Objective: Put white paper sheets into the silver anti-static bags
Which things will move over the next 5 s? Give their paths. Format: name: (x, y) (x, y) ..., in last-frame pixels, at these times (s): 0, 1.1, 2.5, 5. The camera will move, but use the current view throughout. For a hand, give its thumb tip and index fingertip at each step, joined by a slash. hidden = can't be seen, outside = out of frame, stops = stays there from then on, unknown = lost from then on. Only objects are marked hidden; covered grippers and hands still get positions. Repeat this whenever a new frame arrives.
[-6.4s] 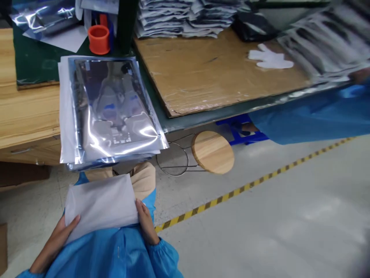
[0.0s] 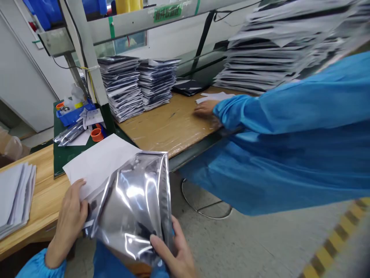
silver anti-static bag: (136, 207) outside outside hidden
white paper sleeve: (98, 164) (25, 247) outside outside
left hand: (83, 197)/(85, 181) outside outside (66, 210)/(66, 208)
right hand: (155, 234)/(162, 213) outside (143, 277)/(146, 273) (162, 226)/(161, 222)

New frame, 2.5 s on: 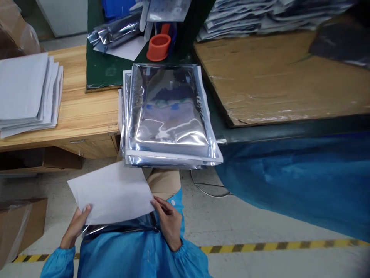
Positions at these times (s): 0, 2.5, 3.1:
white paper sleeve: (113, 194) outside outside
silver anti-static bag: (168, 112) (168, 112) (178, 94)
left hand: (92, 204)/(91, 200) (99, 119)/(96, 118) (177, 97)/(155, 78)
right hand: (153, 201)/(153, 199) (251, 184)/(241, 177) (235, 108)/(226, 106)

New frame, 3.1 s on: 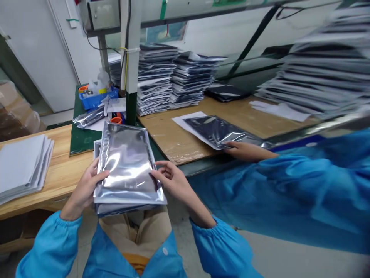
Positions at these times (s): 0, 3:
silver anti-static bag: (127, 161) (112, 237)
white paper sleeve: (101, 158) (64, 197)
left hand: (114, 172)/(109, 157) (49, 245)/(47, 236)
right hand: (151, 170)/(155, 165) outside

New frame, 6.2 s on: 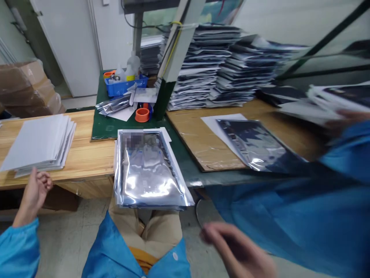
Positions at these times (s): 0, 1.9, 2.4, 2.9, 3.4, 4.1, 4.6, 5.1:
silver anti-static bag: (149, 167) hidden hidden (196, 222) (175, 205) (122, 246) (110, 254) (114, 272)
white paper sleeve: hidden (142, 157) (145, 153) (148, 153) (139, 166) (86, 194) (99, 212) (111, 231)
left hand: (39, 164)/(51, 173) (136, 159)/(133, 155) (140, 168)/(136, 168) (120, 188)/(132, 171) (113, 209)/(113, 214) (68, 225)/(66, 215) (87, 223)/(85, 217) (92, 237)/(93, 235)

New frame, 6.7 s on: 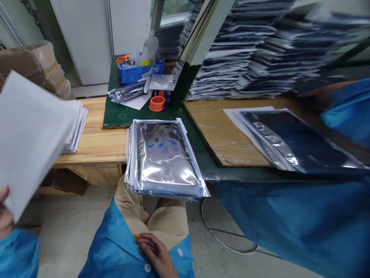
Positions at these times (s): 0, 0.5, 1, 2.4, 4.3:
white paper sleeve: (32, 139) (45, 119) (67, 115) stops
silver anti-static bag: (164, 157) (164, 157) (164, 157) (171, 146) hidden
white paper sleeve: hidden hidden hidden (135, 141) (164, 134)
left hand: (11, 175)/(9, 164) (52, 136)/(45, 127) (120, 152)/(120, 155) (141, 141)/(131, 135) (161, 155)/(166, 152)

